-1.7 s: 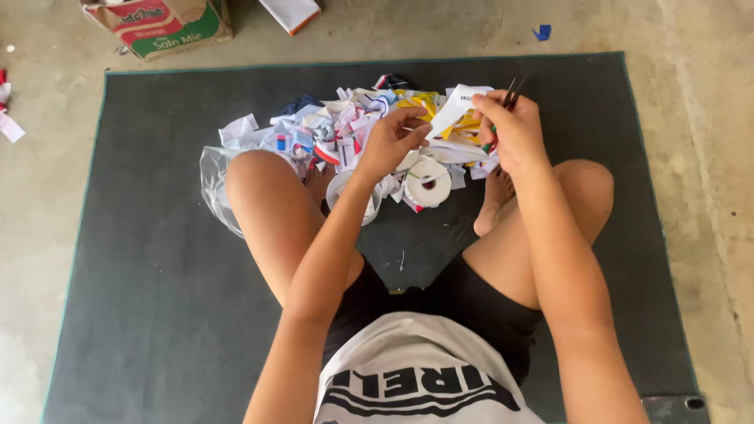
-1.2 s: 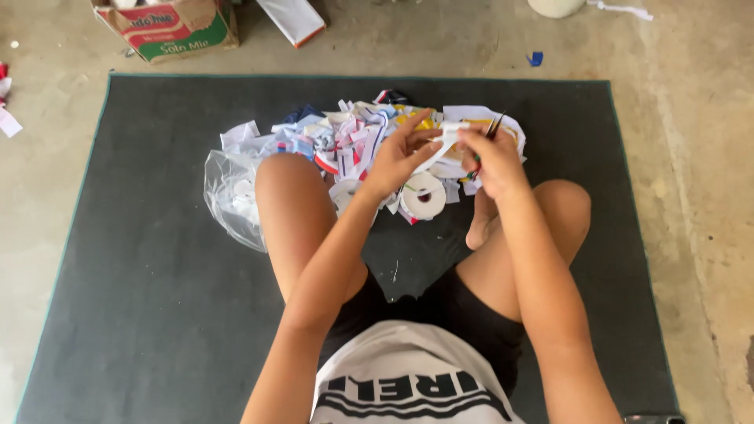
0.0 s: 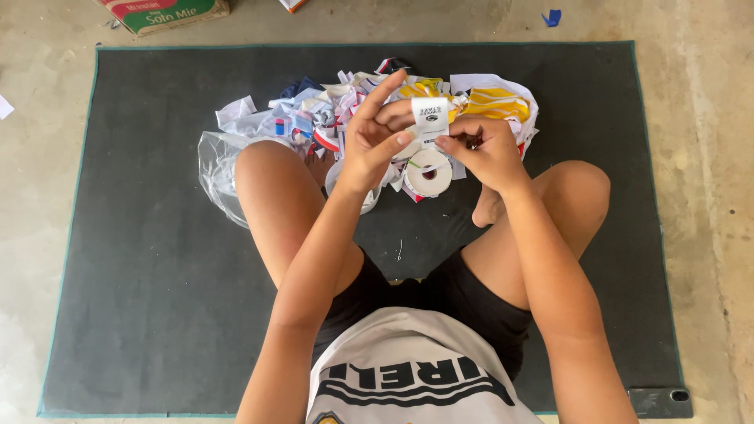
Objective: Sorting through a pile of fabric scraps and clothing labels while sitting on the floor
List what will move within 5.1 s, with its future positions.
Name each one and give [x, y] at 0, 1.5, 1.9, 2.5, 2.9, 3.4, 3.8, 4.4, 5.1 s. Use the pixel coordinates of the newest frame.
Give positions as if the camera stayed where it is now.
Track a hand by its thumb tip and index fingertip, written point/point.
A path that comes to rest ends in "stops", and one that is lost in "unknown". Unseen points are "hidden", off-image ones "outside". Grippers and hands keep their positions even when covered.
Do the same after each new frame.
small thread snips: [470, 140] [467, 135] [495, 128] [462, 140] [453, 145] [471, 125] [464, 130] [458, 129] [457, 130]
white printed label ribbon: [430, 121] [407, 117] [457, 111] [425, 128] [415, 126] [424, 135] [433, 141] stops
left hand: [410, 136]/[399, 77] [387, 117]/[359, 78] [421, 142]/[420, 106] [421, 136]/[417, 85] [415, 129]/[410, 88] [424, 147]/[429, 107] [438, 148]/[443, 118] [441, 151]/[445, 113] [443, 150]/[447, 111]
right hand: [438, 139]/[444, 144] [430, 146]/[443, 158] [467, 114]/[469, 119] [427, 155]/[445, 164] [425, 161]/[434, 164] [457, 121]/[464, 111] [457, 121]/[461, 113] [462, 131]/[457, 116] [463, 129]/[456, 117]

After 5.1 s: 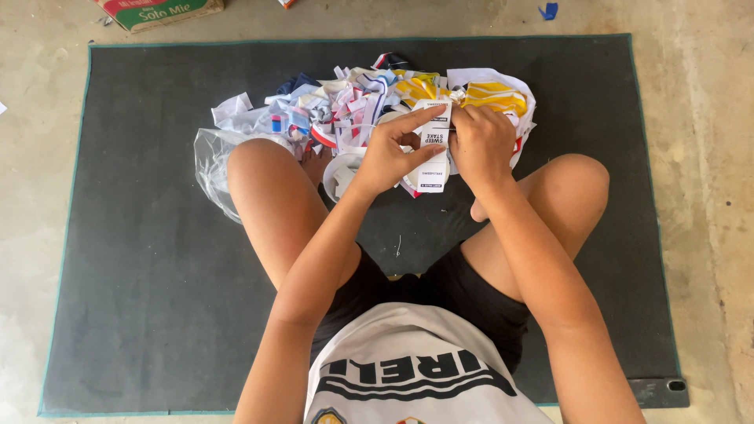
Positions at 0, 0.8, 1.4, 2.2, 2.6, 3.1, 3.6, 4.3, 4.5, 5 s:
right hand: [460, 125]/[452, 113] [460, 123]/[454, 118] [459, 123]/[454, 120] [458, 123]/[454, 123] [460, 123]/[457, 131] stops

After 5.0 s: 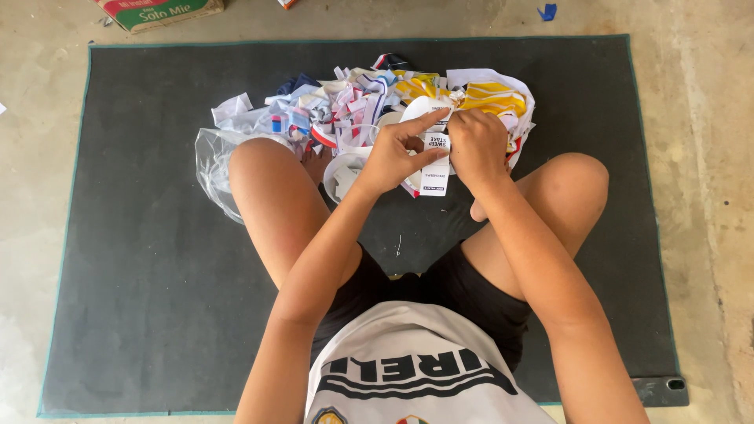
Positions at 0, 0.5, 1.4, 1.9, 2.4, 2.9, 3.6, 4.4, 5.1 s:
small thread snips: hidden hidden [475, 116] [471, 117] [483, 110] [512, 106] [516, 105] [500, 106] [452, 119]
white printed label ribbon: [434, 130] [433, 128] [421, 92] [425, 95] [436, 103] [451, 103] [441, 119] [441, 118] [411, 112]
single white printed label: hidden hidden [424, 150] [427, 155] [434, 154] [410, 131] [358, 175] hidden hidden
left hand: [443, 151]/[447, 111] [442, 151]/[447, 111] [434, 141]/[432, 94] [434, 143]/[436, 96] [439, 153]/[443, 102] [416, 134]/[418, 118] [359, 144]/[358, 141] [391, 128]/[388, 112] [417, 112]/[422, 78]
right hand: [458, 125]/[455, 132] [457, 124]/[454, 131] [447, 111]/[441, 107] [436, 123]/[437, 120] [449, 111]/[450, 107] [486, 87]/[488, 88] [490, 84]/[495, 84] [471, 91]/[474, 91] [421, 129]/[425, 128]

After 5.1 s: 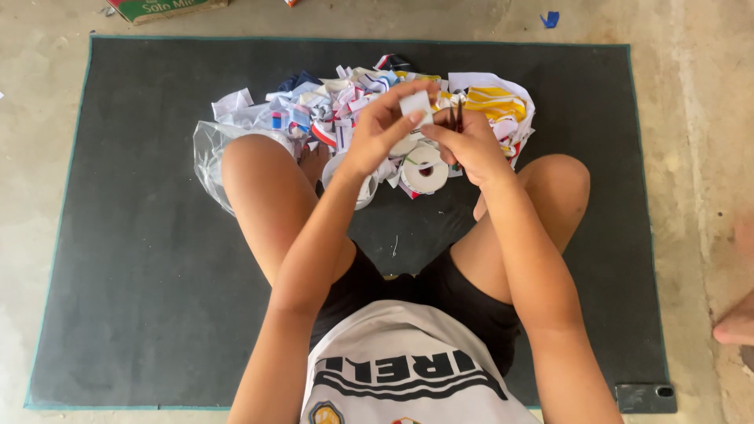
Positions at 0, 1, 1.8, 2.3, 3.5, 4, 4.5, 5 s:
small thread snips: [456, 120] [458, 111] [470, 107] [496, 63] [468, 93] [461, 100] [455, 106] [455, 106]
white printed label ribbon: [416, 111] [425, 97] [417, 87] [418, 100] [421, 110] [428, 117] [433, 122] [434, 124]
left hand: [423, 110]/[429, 76] [430, 112]/[423, 69] [420, 97]/[415, 50] [424, 108]/[413, 60] [423, 131]/[422, 71] [429, 140]/[430, 75] [434, 150]/[438, 85] [434, 151]/[438, 84]
right hand: [425, 128]/[429, 128] [427, 117]/[434, 118] [438, 117]/[440, 107] [489, 67]/[506, 50] [457, 98]/[465, 83] [457, 105]/[469, 89] [458, 106]/[458, 93] [459, 107]/[458, 89]

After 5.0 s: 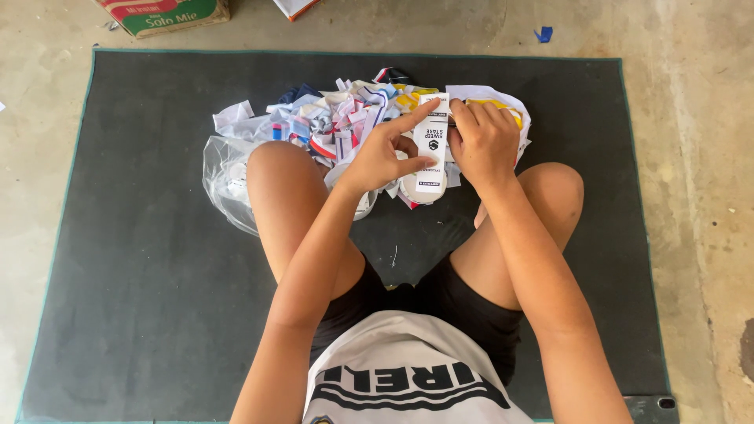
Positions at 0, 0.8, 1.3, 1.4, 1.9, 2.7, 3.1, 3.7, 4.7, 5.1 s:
right hand: [456, 122]/[455, 105] [455, 123]/[453, 106] [455, 122]/[453, 108] [454, 122]/[453, 108] [455, 121]/[454, 110] [456, 122]/[455, 115] stops

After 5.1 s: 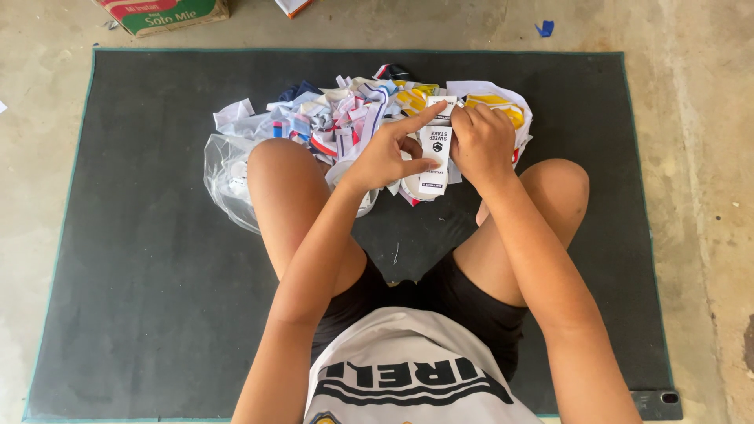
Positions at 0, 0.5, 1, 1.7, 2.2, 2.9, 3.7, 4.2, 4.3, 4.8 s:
small thread snips: hidden hidden hidden [483, 118] [501, 114] [509, 112] [492, 118] [480, 136] [478, 139] [459, 151]
white printed label ribbon: [437, 135] [438, 133] [440, 126] [435, 99] [446, 125] [450, 127] [442, 130] [440, 132] [438, 133] [404, 125]
single white printed label: hidden hidden hidden [430, 163] [399, 144] [353, 182] hidden hidden hidden hidden
left hand: [435, 165]/[443, 105] [435, 166]/[444, 105] [436, 167]/[444, 105] [433, 163]/[438, 97] [397, 154]/[407, 119] [352, 176]/[354, 169] [425, 142]/[413, 101] [431, 144]/[438, 104] [430, 144]/[437, 102] [379, 113]/[383, 71]
right hand: [458, 120]/[455, 116] [458, 122]/[456, 116] [458, 123]/[454, 117] [457, 124]/[448, 107] [478, 110]/[474, 98] [486, 108]/[483, 97] [472, 117]/[468, 105] [456, 146]/[446, 132] [456, 149]/[445, 137] [443, 171]/[435, 168]

